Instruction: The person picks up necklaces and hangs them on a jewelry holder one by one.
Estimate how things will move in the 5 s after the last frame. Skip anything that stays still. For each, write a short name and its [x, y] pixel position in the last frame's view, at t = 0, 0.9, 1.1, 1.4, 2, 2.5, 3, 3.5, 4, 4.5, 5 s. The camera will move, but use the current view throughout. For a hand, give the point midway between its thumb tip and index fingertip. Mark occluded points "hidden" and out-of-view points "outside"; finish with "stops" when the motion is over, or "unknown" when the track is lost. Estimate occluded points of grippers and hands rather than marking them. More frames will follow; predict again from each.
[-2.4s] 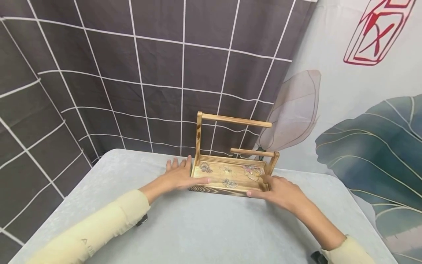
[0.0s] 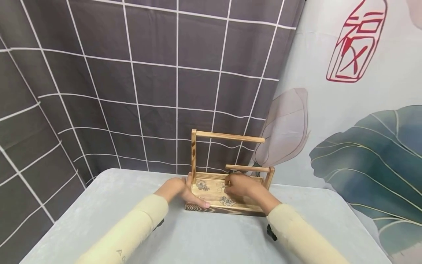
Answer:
right hand: [228, 190] [232, 187] [232, 182] [230, 178] [230, 179] [233, 182] [234, 184] [233, 191] [232, 191] [229, 184] [230, 181]

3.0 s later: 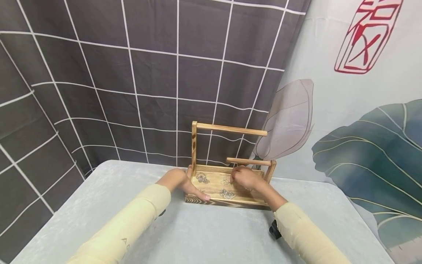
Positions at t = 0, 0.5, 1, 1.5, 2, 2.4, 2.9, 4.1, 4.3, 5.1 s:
thin gold necklace: [227, 181] [227, 182] [226, 182] [228, 181] [229, 182] [230, 181] [229, 181] [225, 162] [225, 160] [236, 155]
right hand: [234, 177] [233, 184] [233, 184] [230, 178] [231, 175] [232, 173] [232, 170] [232, 140] [234, 140] [252, 138]

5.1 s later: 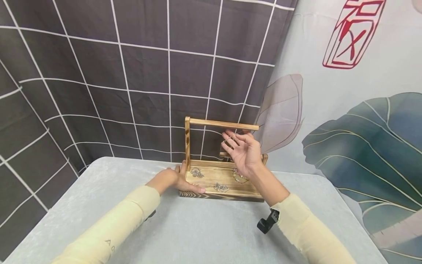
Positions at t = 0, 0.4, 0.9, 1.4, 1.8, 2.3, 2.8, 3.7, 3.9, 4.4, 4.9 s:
thin gold necklace: [229, 150] [235, 149] [250, 148] [252, 148] [244, 147] [229, 146] [209, 144] [200, 143] [200, 142] [202, 146] [202, 146]
right hand: [244, 133] [254, 133] [266, 125] [261, 121] [251, 122] [232, 123] [211, 129] [197, 143] [200, 147] [203, 157] [200, 172]

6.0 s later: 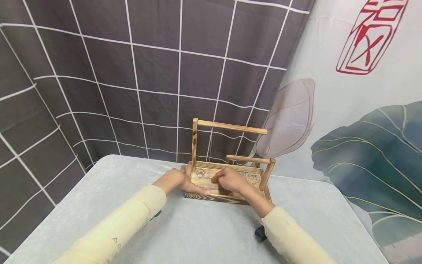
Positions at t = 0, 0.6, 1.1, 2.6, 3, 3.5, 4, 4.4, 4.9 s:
silver chain necklace with round pendant: [202, 175] [209, 175] [208, 175] [212, 176] [212, 176] [213, 177] [217, 173] [220, 166] [231, 163]
right hand: [219, 182] [232, 178] [230, 180] [230, 174] [228, 171] [220, 171] [218, 157] [222, 145] [231, 135]

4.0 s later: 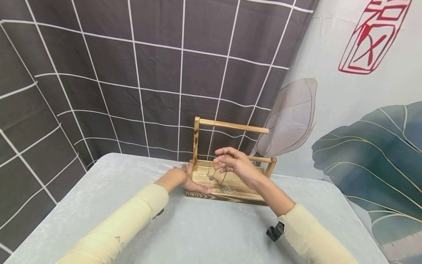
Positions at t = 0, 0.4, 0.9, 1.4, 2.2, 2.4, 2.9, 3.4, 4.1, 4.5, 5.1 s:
silver chain necklace with round pendant: [218, 172] [222, 166] [232, 162] [252, 145] [279, 119] [277, 122] [263, 136] [255, 145] [239, 156] [231, 156] [220, 151]
right hand: [220, 156] [224, 144] [233, 135] [257, 110] [286, 82] [284, 83] [273, 104] [261, 113] [243, 129] [234, 137] [217, 142]

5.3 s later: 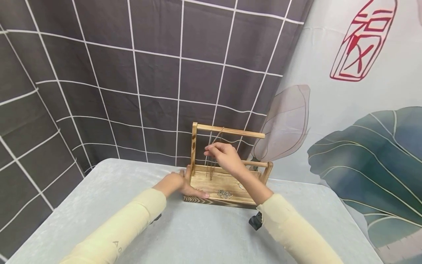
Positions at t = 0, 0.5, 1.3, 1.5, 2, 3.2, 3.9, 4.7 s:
thin gold necklace: [208, 149] [208, 149] [208, 149] [208, 149] [206, 150] [198, 149] stops
right hand: [209, 149] [206, 150] [223, 133] [219, 129] [210, 127] [212, 125] [217, 158] [236, 183]

